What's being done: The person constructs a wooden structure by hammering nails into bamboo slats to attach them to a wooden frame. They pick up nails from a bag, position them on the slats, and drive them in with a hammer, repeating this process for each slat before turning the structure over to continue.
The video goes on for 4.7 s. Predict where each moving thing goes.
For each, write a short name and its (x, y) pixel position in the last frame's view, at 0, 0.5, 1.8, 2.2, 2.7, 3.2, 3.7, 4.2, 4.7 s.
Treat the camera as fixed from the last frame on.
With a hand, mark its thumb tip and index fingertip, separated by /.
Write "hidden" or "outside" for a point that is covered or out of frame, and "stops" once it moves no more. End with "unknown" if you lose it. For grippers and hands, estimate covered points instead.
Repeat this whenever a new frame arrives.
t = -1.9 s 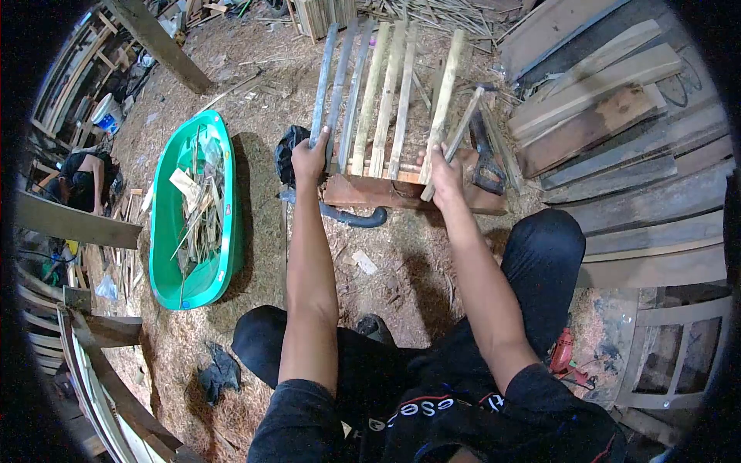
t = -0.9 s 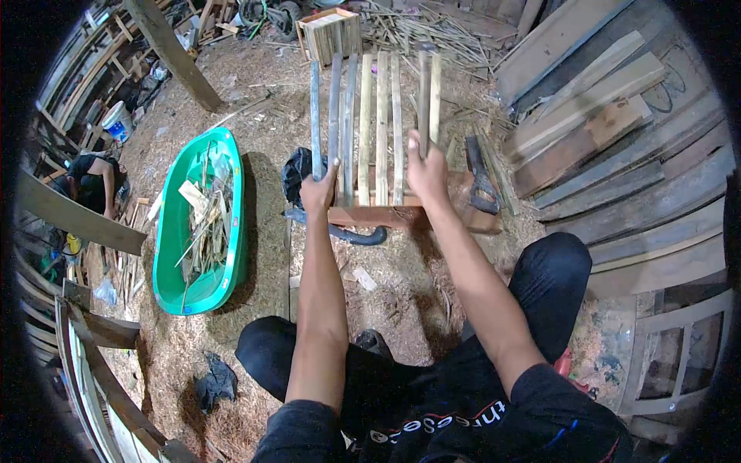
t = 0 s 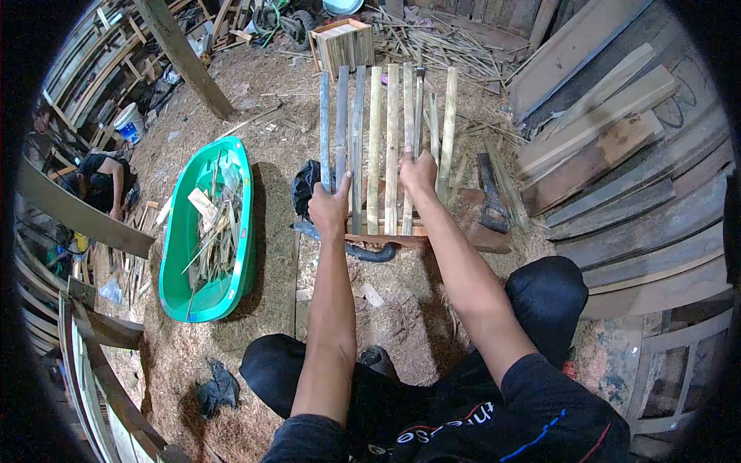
hammer with wooden handle: (418, 113) (427, 119) (419, 113) (417, 112) (418, 113) (435, 102) (462, 146) (460, 159) (462, 160)
left hand: (349, 175)/(328, 194) (349, 176)/(326, 194) (351, 174)/(328, 193) (349, 175)/(327, 194) (349, 177)/(328, 196) (339, 170)/(332, 183) (315, 177)/(338, 185) (337, 187)/(344, 192) (346, 191)/(345, 194)
right hand: (407, 149)/(410, 159) (413, 152)/(414, 156) (406, 144)/(408, 152) (403, 146)/(407, 151) (407, 147)/(407, 155) (429, 142)/(430, 139) (451, 175)/(455, 179) (445, 182)/(442, 187) (447, 181)/(436, 195)

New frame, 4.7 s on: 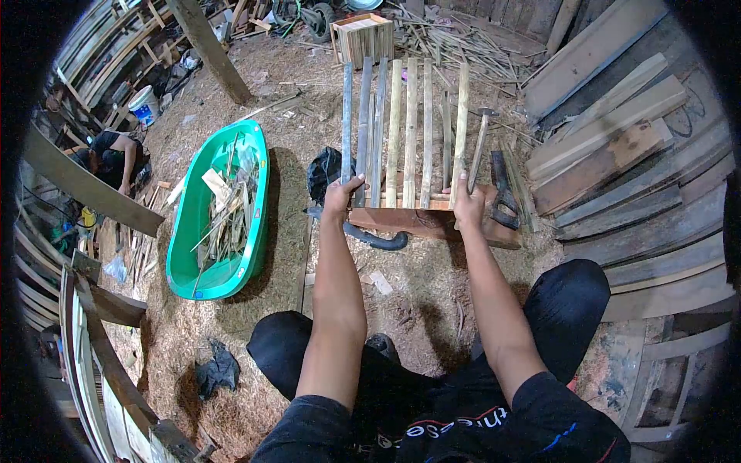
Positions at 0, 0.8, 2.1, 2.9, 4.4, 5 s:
wooden frame with bamboo slats: (402, 148) (402, 149) (352, 165) stops
hammer with wooden handle: (478, 153) (479, 155) (463, 184) (483, 206) stops
flat bamboo slat: hidden hidden (517, 186) (517, 186) (480, 112) (464, 95)
long pale bamboo slat: hidden hidden hidden (529, 182) (509, 119) (497, 159)
left hand: (364, 176)/(363, 178) (362, 178)/(363, 180) (333, 182)/(323, 172) (465, 211)/(458, 207) (500, 133)/(498, 129) (482, 145)/(481, 137)
right hand: (463, 171)/(452, 185) (460, 174)/(453, 185) (458, 200)/(463, 209) (524, 218)/(526, 216) (515, 169)/(509, 164) (508, 195)/(506, 193)

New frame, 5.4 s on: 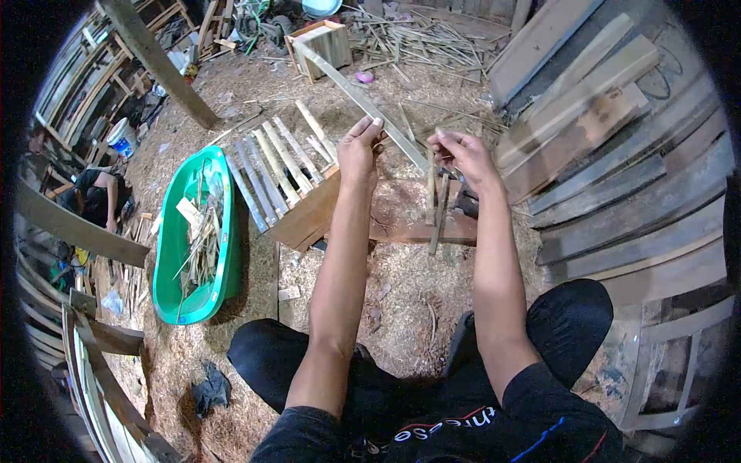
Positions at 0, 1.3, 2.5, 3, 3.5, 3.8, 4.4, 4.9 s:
flat bamboo slat: (359, 102) (333, 119) (322, 130) (324, 139) stops
left hand: (377, 121)/(378, 116) (241, 131)/(232, 136) (331, 213)/(322, 188) (349, 219)/(341, 210) (353, 215)/(340, 204) stops
right hand: (439, 134)/(432, 141) (445, 120)/(439, 118) (326, 152)/(327, 145) (336, 165)/(336, 158) stops

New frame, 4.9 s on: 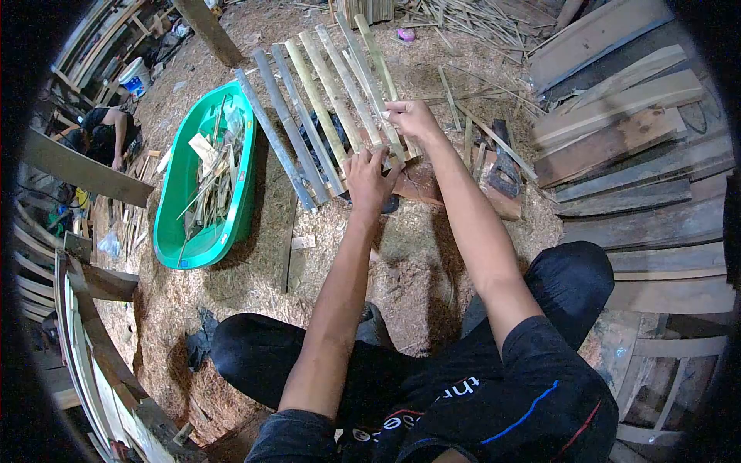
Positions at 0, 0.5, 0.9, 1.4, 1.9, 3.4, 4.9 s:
wooden frame with bamboo slats: (324, 118) (335, 121) (429, 105) stops
flat bamboo slat: (372, 86) (423, 95) (429, 147) (427, 143) (430, 131) stops
left hand: (399, 165)/(387, 151) (372, 135)/(364, 117) (397, 188)/(398, 171) (375, 200)/(374, 186) (361, 207)/(358, 192) (351, 131)/(349, 131) (324, 151)/(316, 138)
right hand: (383, 116)/(382, 109) (427, 120)/(430, 110) (432, 168)/(435, 166) (431, 178)/(440, 171) (401, 181)/(406, 175) (394, 149)/(402, 140) (328, 133)/(329, 128)

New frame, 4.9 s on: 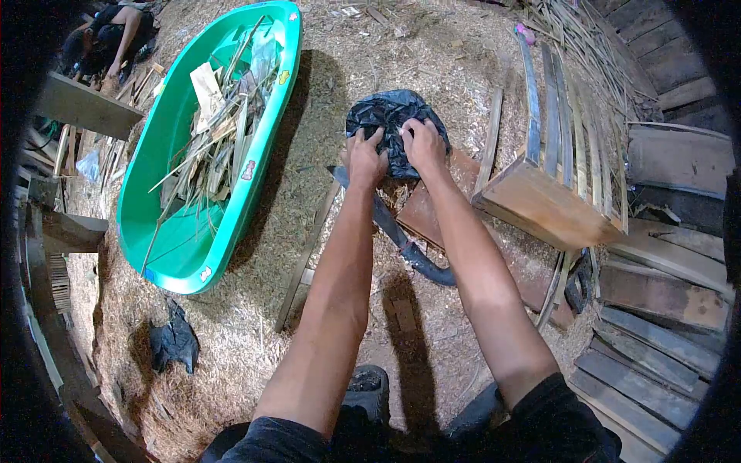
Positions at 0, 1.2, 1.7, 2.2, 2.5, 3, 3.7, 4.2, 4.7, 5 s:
wooden frame with bamboo slats: (558, 168) (558, 168) (558, 168) (558, 168) (558, 168) (558, 168) (558, 168) (558, 168) (563, 155) (572, 151)
flat bamboo slat: (491, 139) (491, 139) hidden hidden hidden (584, 268) (577, 273) (625, 249) (631, 211) (626, 187)
left hand: (386, 153)/(379, 128) (384, 153)/(379, 128) (477, 228)/(483, 214) (546, 282)/(554, 272) (559, 290)/(567, 281) (548, 283)/(546, 277) (538, 273)/(531, 267) (543, 239)/(536, 233) (546, 152)/(548, 151) (543, 162)/(537, 166)
right hand: (403, 131)/(406, 125) (417, 138)/(418, 139) (511, 253)/(519, 245) (557, 285)/(563, 277) (579, 286)/(577, 288) (568, 299)/(574, 298) (554, 299)/(557, 301) (601, 280)/(601, 282) (603, 225)/(593, 215) (581, 229)/(570, 221)

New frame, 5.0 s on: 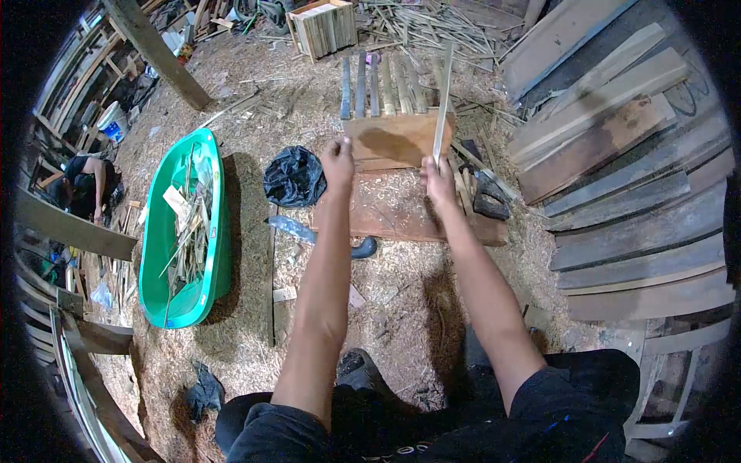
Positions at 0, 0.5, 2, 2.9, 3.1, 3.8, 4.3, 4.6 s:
hammer with wooden handle: (469, 188) (469, 188) (490, 224) (481, 238) (433, 222) (382, 215) (403, 224) (403, 224)
flat bamboo slat: (443, 104) (373, 193) (363, 186) (362, 185) (362, 186) (357, 184) (351, 178) (352, 178)
left hand: (347, 137)/(351, 142) (339, 210)/(339, 209) (401, 223)/(397, 219) (396, 226)/(396, 220) (394, 228)/(395, 222) (373, 217)/(372, 216) (380, 213)/(380, 213) (381, 214)/(380, 213)
right hand: (429, 157)/(422, 159) (399, 223)/(403, 218) (454, 223)/(473, 215) (454, 212)/(448, 225) (423, 230)/(420, 234) (384, 233)/(385, 226) (398, 240)/(395, 235) (396, 246)/(395, 241)

